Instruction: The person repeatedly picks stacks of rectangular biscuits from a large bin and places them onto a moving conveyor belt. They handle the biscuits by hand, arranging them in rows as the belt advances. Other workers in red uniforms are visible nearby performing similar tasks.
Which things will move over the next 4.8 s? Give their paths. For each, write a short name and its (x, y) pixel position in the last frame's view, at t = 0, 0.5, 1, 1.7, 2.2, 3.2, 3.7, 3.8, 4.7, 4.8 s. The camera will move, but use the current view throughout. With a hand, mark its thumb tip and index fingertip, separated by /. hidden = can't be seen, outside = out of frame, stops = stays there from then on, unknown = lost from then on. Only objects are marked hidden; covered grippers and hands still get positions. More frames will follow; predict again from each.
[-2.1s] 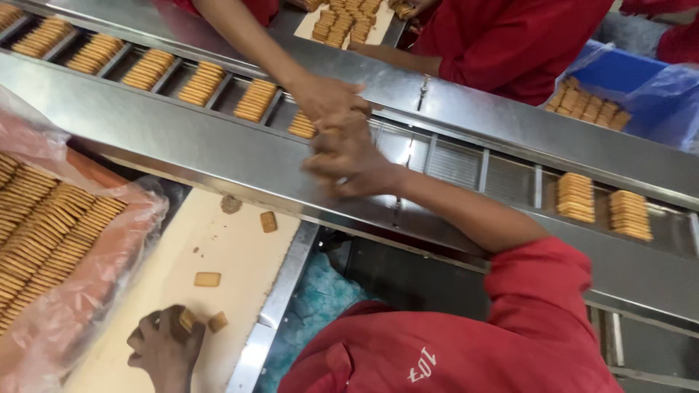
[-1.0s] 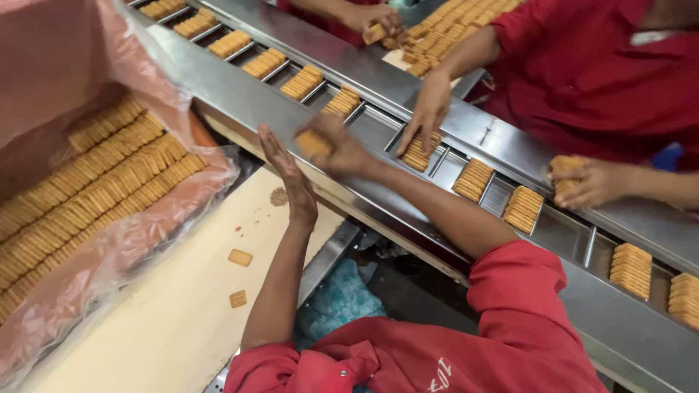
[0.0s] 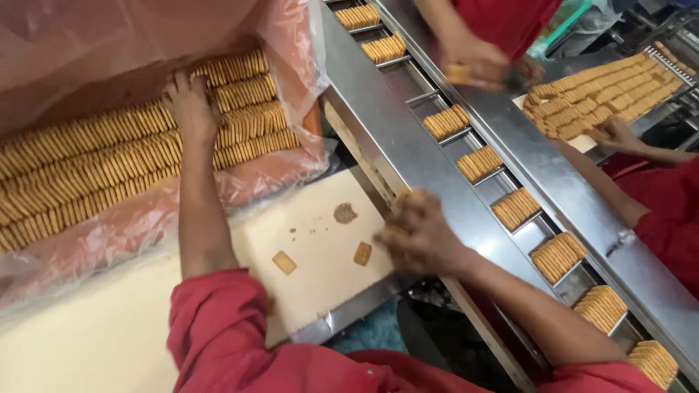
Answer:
stack of rectangular biscuits: (400, 218) (397, 222) (379, 224) (470, 183) hidden hidden hidden hidden hidden hidden
stack of rectangular biscuits: (192, 87) (194, 72) (256, 291) (205, 325) (362, 257) (352, 246) (353, 271) (363, 291) (340, 354) (336, 333)
stack of rectangular biscuits: hidden hidden hidden hidden hidden hidden (210, 106) (245, 185) (281, 304) (272, 302)
left hand: (212, 101)/(202, 80) (239, 72)/(211, 38) (255, 310)/(245, 273) (226, 333)/(208, 314) (341, 257)/(329, 211) (228, 49)/(220, 46) (208, 119)/(210, 106) (253, 199)/(248, 185) (291, 306)/(275, 291) (284, 305)/(276, 292)
right hand: (395, 253)/(382, 238) (387, 270)/(371, 252) (365, 268)/(358, 262) (457, 191)/(457, 181) (359, 282)/(350, 238) (353, 291)/(333, 266) (351, 319)/(333, 293) (372, 333)/(349, 309) (354, 386)/(331, 363) (346, 369)/(320, 346)

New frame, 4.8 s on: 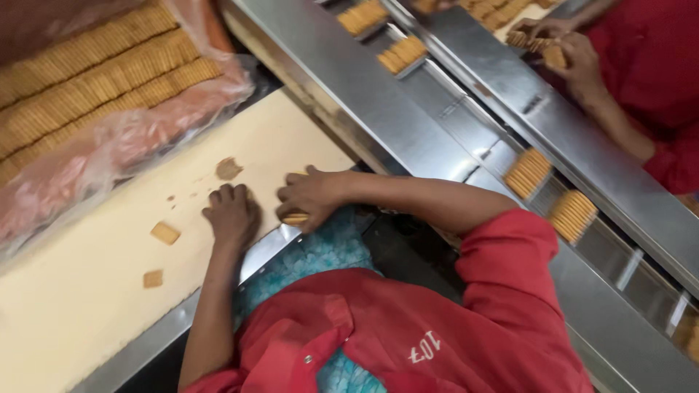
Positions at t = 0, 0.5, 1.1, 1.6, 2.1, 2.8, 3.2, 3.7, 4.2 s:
stack of rectangular biscuits: (295, 207) (317, 195) (309, 184) (369, 159) (345, 203) (381, 125) (373, 186) (441, 99) (414, 33)
stack of rectangular biscuits: (240, 201) (283, 115) (306, 133) (248, 143) (233, 152) (266, 155) (251, 145) (252, 147) (249, 164)
left hand: (252, 203)/(243, 192) (303, 123)/(302, 120) (315, 140)/(305, 126) (266, 158)/(249, 150) (245, 166)/(245, 154) (282, 168)/(265, 147) (265, 152)/(255, 138) (263, 152)/(253, 144) (261, 166)/(243, 146)
right hand: (307, 234)/(283, 221) (331, 230)/(311, 223) (325, 219)/(298, 209) (370, 201)/(357, 181) (354, 247)/(336, 232) (374, 173)/(362, 160) (375, 229)/(360, 222) (423, 120)/(427, 91) (408, 72)/(405, 49)

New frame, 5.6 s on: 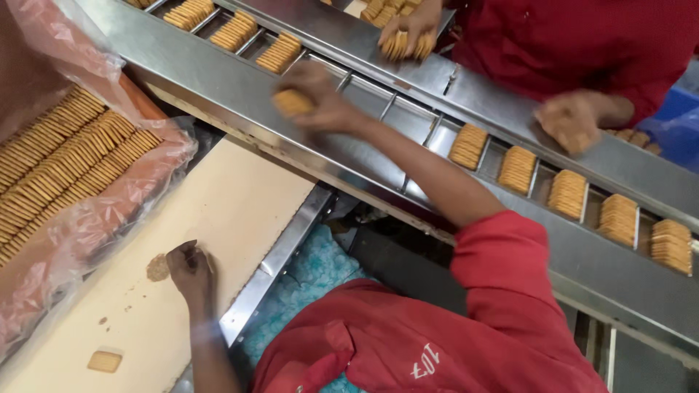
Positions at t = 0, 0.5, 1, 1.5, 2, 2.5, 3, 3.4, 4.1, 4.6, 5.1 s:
stack of rectangular biscuits: (293, 103) (283, 36) (260, 29) hidden hidden hidden hidden hidden hidden hidden hidden
stack of rectangular biscuits: hidden hidden hidden hidden outside outside outside outside (194, 155) (271, 47) hidden
left hand: (199, 249)/(196, 242) (210, 248)/(204, 242) (226, 252)/(220, 243) (73, 268)/(68, 268) outside outside outside outside (166, 150)/(160, 101) (168, 206)/(154, 195) outside
right hand: (291, 125)/(278, 93) (281, 55)/(273, 22) (247, 21)/(245, 10) (165, 229)/(151, 225) (154, 211)/(145, 209) (152, 211)/(147, 208) (153, 208)/(147, 206) (178, 184)/(164, 184) (199, 179)/(165, 145) (253, 61)/(257, 49) (125, 185)/(95, 180)

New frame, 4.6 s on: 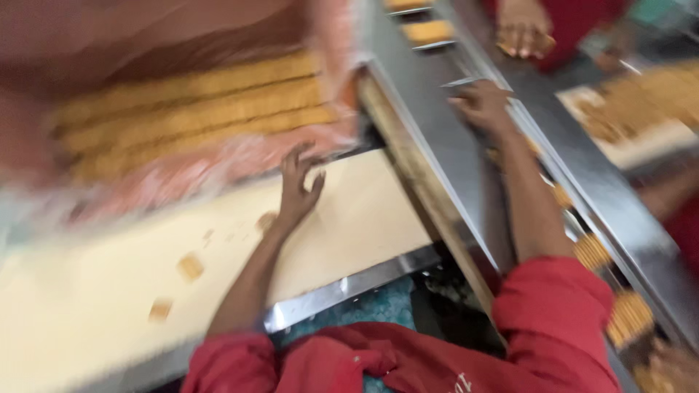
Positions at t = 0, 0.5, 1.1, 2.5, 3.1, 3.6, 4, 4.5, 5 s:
stack of rectangular biscuits: hidden (117, 120) (331, 186) hidden hidden hidden hidden hidden hidden
stack of rectangular biscuits: hidden hidden hidden (200, 106) (244, 111) (492, 224) (435, 283) (439, 263) (461, 221)
stack of rectangular biscuits: hidden hidden hidden hidden hidden hidden hidden (260, 76) (346, 226)
left hand: (324, 174)/(322, 160) (159, 127)/(144, 109) (330, 211)/(309, 152) (225, 119)/(217, 95) (259, 117)/(242, 101) (486, 220)/(485, 157) (312, 117)/(311, 103) (276, 91)/(264, 69) (345, 238)/(350, 221)
right hand: (451, 106)/(458, 99) (322, 143)/(307, 128) (326, 215)/(311, 172) (412, 200)/(407, 193) (386, 217)/(378, 183) (479, 236)/(484, 200) (439, 298)/(425, 268) (434, 280)/(425, 248) (439, 261)/(432, 238)

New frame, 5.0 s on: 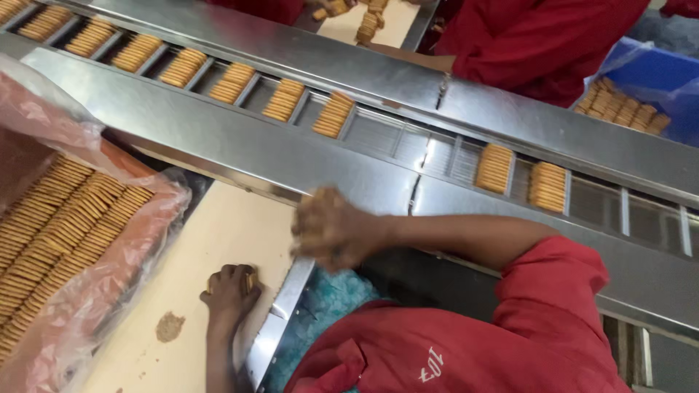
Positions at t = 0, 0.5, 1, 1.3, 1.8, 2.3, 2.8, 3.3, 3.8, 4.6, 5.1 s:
stack of rectangular biscuits: (310, 216) (356, 137) hidden hidden hidden hidden hidden hidden hidden hidden hidden
stack of rectangular biscuits: (242, 283) (243, 280) (234, 254) (246, 251) (243, 249) (251, 181) (410, 149) (391, 132) hidden hidden hidden
stack of rectangular biscuits: hidden hidden hidden hidden (93, 188) (218, 285) (228, 267) (320, 176) (360, 121) hidden hidden
stack of rectangular biscuits: hidden hidden hidden hidden hidden hidden hidden hidden hidden (95, 179) (111, 185)
left hand: (255, 289)/(248, 271) (259, 283)/(247, 269) (233, 258)/(189, 216) (165, 192)/(120, 182) (110, 196)/(83, 183) (228, 294)/(216, 276) (238, 270)/(224, 253) (327, 181)/(299, 138) (324, 187)/(307, 151) (120, 169)/(99, 159) (135, 187)/(102, 176)
right hand: (321, 264)/(296, 254) (347, 148)/(346, 138) (243, 264)/(211, 238) (258, 257)/(238, 233) (259, 261)/(231, 246) (256, 208)/(234, 203) (401, 163)/(394, 145) (354, 168)/(338, 137) (354, 135)/(348, 111) (231, 243)/(221, 238) (292, 231)/(292, 225)

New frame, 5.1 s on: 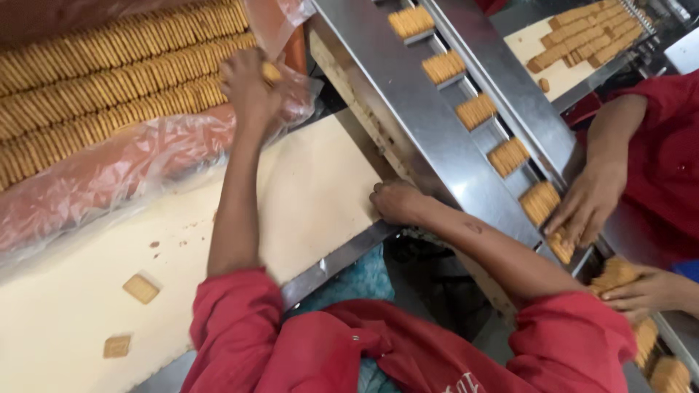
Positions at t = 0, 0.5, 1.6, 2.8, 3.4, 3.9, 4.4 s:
stack of rectangular biscuits: (268, 72) (272, 198) (313, 198) hidden hidden hidden hidden
stack of rectangular biscuits: hidden hidden hidden hidden outside outside (359, 183)
left hand: (284, 87)/(266, 59) (305, 216)/(300, 199) (321, 211)/(308, 175) (20, 102)/(21, 88) outside outside (372, 190)/(358, 135)
right hand: (383, 208)/(383, 204) (370, 172)/(364, 155) (325, 211)/(308, 164) (348, 208)/(338, 197) (316, 216)/(300, 209) (328, 217)/(314, 206) (370, 202)/(348, 144)

